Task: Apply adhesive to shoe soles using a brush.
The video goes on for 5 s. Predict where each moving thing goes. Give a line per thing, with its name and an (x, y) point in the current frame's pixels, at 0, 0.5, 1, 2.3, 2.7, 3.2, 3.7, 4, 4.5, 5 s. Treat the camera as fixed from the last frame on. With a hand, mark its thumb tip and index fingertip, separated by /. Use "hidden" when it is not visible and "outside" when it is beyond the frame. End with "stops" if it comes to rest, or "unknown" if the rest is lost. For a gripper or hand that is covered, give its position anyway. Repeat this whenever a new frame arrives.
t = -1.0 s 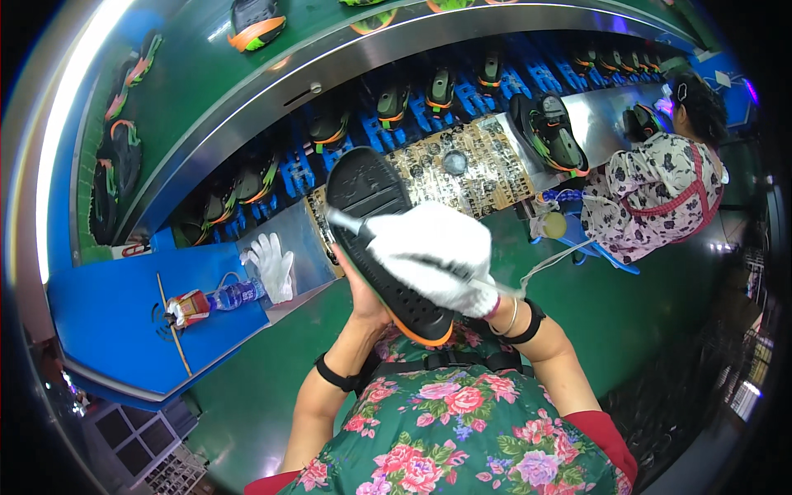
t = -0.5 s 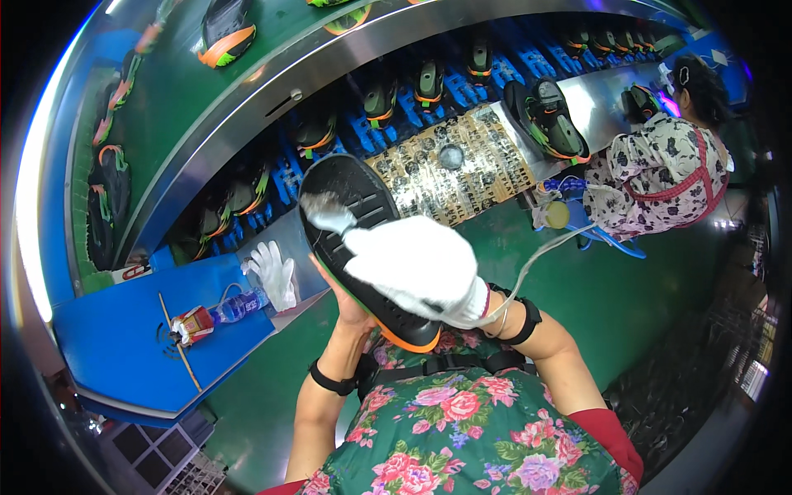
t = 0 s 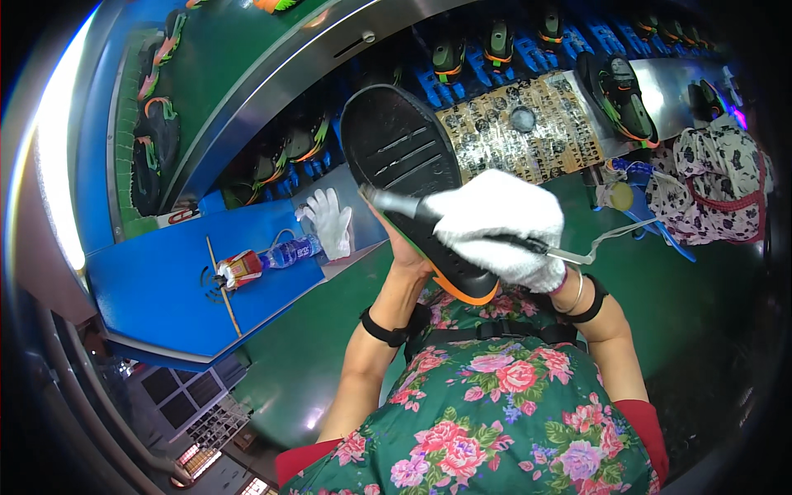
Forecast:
black shoe with orange and green trim: (415, 192) (400, 177) (379, 165) (336, 134) (358, 126) (385, 135) (436, 146) (432, 169) (434, 186) (453, 185)
glue brush with feed tube: (445, 219) (445, 243) (459, 234) (473, 233) (445, 236) (482, 226) (472, 267) (499, 196) (493, 215) (473, 155)
left hand: (366, 202)/(423, 169) (358, 194)/(449, 179) (325, 194)/(420, 155) (303, 164)/(377, 121) (298, 167)/(395, 121) (298, 153)/(411, 115) (351, 120)/(442, 122) (401, 155)/(456, 155) (359, 207)/(429, 175) (409, 195)/(463, 174)
right hand: (459, 244)/(443, 223) (445, 266)/(428, 254) (462, 261)/(449, 242) (471, 251)/(464, 237) (456, 261)/(447, 240) (479, 244)/(470, 229) (474, 275)/(456, 268) (499, 205)/(493, 190) (488, 233)/(483, 217) (480, 196)/(450, 164)

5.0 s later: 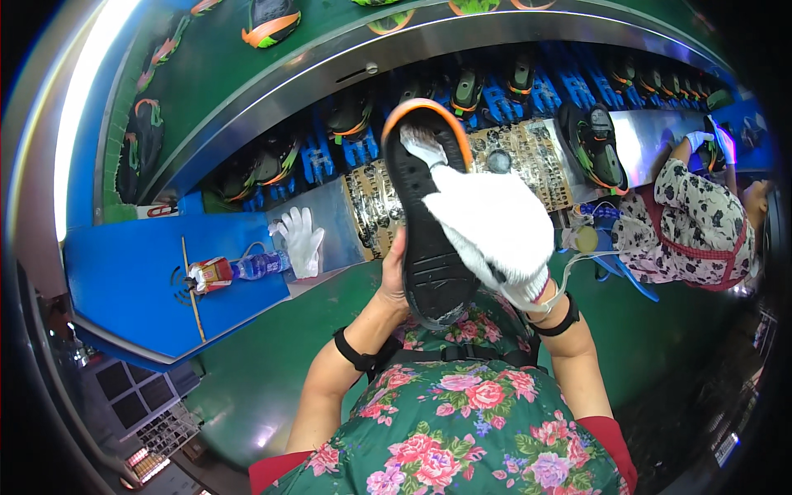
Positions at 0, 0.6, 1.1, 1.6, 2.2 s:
black shoe with orange and green trim: (429, 217) (402, 197) (359, 149) (348, 161) (405, 155)
glue brush with feed tube: (455, 192) (443, 214) (422, 262) (419, 289) (415, 276)
left hand: (388, 222)/(439, 208) (357, 205)/(424, 183) (310, 169)/(397, 125) (302, 179)/(381, 136) (337, 160)/(400, 155)
right hand: (456, 229)/(434, 197) (447, 239)/(438, 223) (430, 285)/(415, 270) (415, 304)/(404, 297) (421, 298)/(400, 297)

